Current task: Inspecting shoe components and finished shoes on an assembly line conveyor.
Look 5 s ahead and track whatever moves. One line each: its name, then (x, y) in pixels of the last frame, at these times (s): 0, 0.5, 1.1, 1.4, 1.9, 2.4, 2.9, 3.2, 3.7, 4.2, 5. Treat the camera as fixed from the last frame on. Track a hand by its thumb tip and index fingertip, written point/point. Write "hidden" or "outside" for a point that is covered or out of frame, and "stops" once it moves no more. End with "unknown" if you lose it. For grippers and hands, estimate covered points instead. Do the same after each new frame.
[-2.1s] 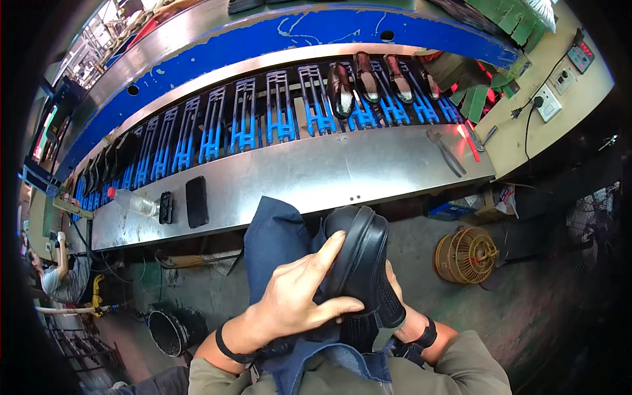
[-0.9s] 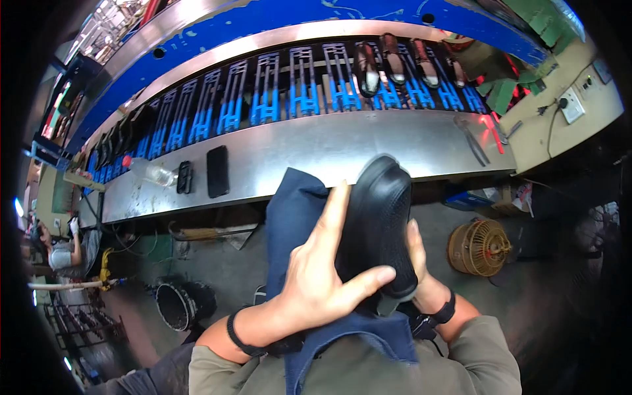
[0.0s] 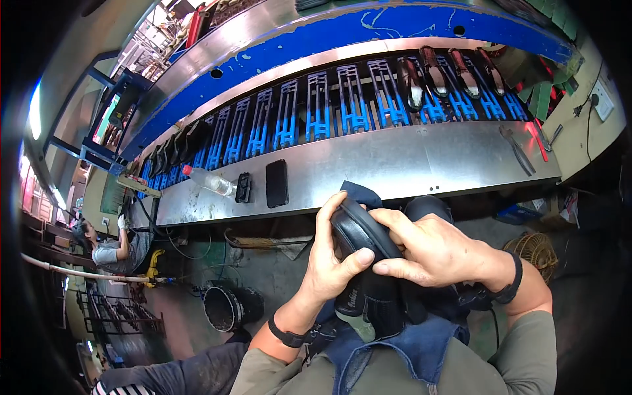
black shoe on a green last: (369, 265) (378, 270) (387, 256) (383, 243) (386, 223) (388, 187) (391, 179) (396, 199) (373, 277) (387, 256) (415, 224)
left hand: (373, 255)/(340, 193) (371, 255)/(346, 199) (351, 207)/(380, 212) (349, 233)/(362, 225) (403, 277)/(404, 272) (400, 239)/(394, 227) (396, 213)/(391, 202) (400, 254)/(398, 221) (288, 214)/(290, 154) (373, 225)/(369, 210) (396, 254)/(392, 216)
right hand: (381, 271)/(372, 212) (387, 266)/(375, 221) (405, 298)/(387, 280) (379, 235)/(374, 196) (419, 271)/(421, 264) (411, 238)/(411, 217) (406, 214)/(410, 194) (417, 237)/(397, 215) (426, 247)/(398, 192) (381, 236)/(392, 200) (432, 202)/(424, 204)

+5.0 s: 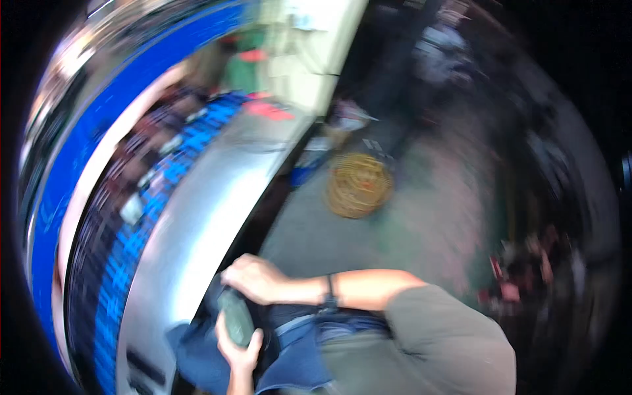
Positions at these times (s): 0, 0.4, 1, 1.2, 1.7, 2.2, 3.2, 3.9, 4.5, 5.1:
black shoe on a green last: (235, 311) (120, 294) (94, 298) (84, 299) hidden hidden hidden hidden hidden hidden
black shoe upper on a green last: (142, 191) (142, 191) (180, 214) (198, 218) (198, 207) (196, 209) (275, 343) (258, 344) outside outside
black rubber sole: hidden hidden (176, 3) (176, 3) (176, 3) outside (232, 358) outside outside outside
left hand: (256, 329)/(223, 307) (104, 289)/(106, 287) (89, 276)/(76, 255) unknown
right hand: (232, 273)/(232, 275) (159, 213)/(160, 186) (221, 220)/(203, 193) (244, 227)/(233, 201) (231, 214)/(222, 191) (235, 219)/(226, 200) (245, 304)/(230, 284) (282, 318)/(266, 321) (289, 370)/(265, 364) (283, 373)/(261, 370)

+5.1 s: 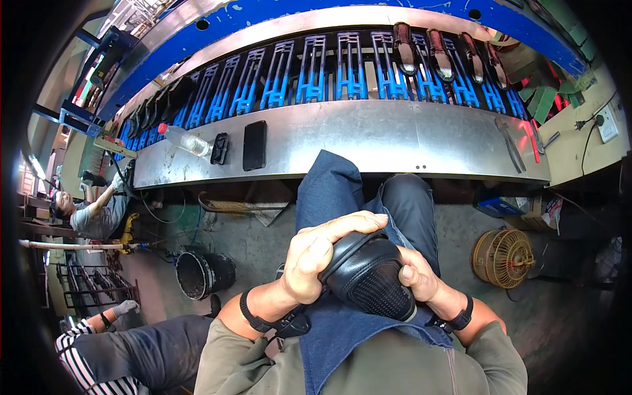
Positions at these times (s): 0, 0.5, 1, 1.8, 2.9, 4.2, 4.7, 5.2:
black shoe upper on a green last: (373, 279) (379, 279) (399, 258) (424, 244) (365, 205) (354, 261) (358, 263) (360, 229)
black rubber sole: (348, 253) (347, 258) (371, 235) (398, 223) (359, 156) (361, 237) (361, 241) (379, 219)
left hand: (324, 245)/(373, 225) (361, 293)/(370, 231) (403, 273)/(370, 192) (399, 247)/(413, 189) (383, 203)/(351, 159) (351, 237)/(330, 175) (350, 219)/(333, 169) (344, 175)/(372, 179)
right hand: (402, 273)/(365, 253) (401, 270)/(372, 259) (425, 250)/(386, 244) (440, 222)/(397, 220) (392, 215)/(390, 189) (367, 251)/(366, 214) (379, 268)/(364, 199) (388, 276)/(366, 259)

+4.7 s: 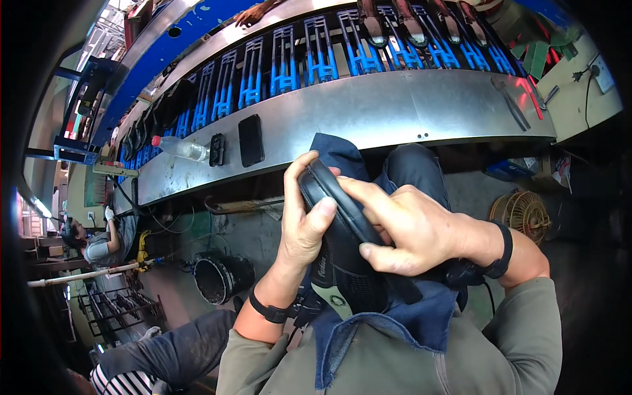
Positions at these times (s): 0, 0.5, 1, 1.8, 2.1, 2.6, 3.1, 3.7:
black shoe upper on a green last: (348, 247) (353, 210) (386, 197) (383, 168) (379, 152) (393, 164) (385, 159) (384, 187)
black rubber sole: (355, 222) (377, 197) (387, 200) (390, 191) (383, 158) (394, 176) (364, 213) (386, 152)
left hand: (331, 201)/(313, 152) (331, 156)/(361, 156) (357, 143)/(376, 148) (393, 205)/(386, 186) (379, 166)/(373, 158) (384, 193)/(384, 165) (287, 261)/(297, 78) (395, 186)/(373, 141)
right hand: (372, 250)/(344, 177) (389, 256)/(360, 242) (396, 127)/(379, 144) (407, 202)/(407, 176) (387, 171)/(393, 148) (403, 169)/(380, 151) (473, 106)/(420, 71) (388, 175)/(392, 128)

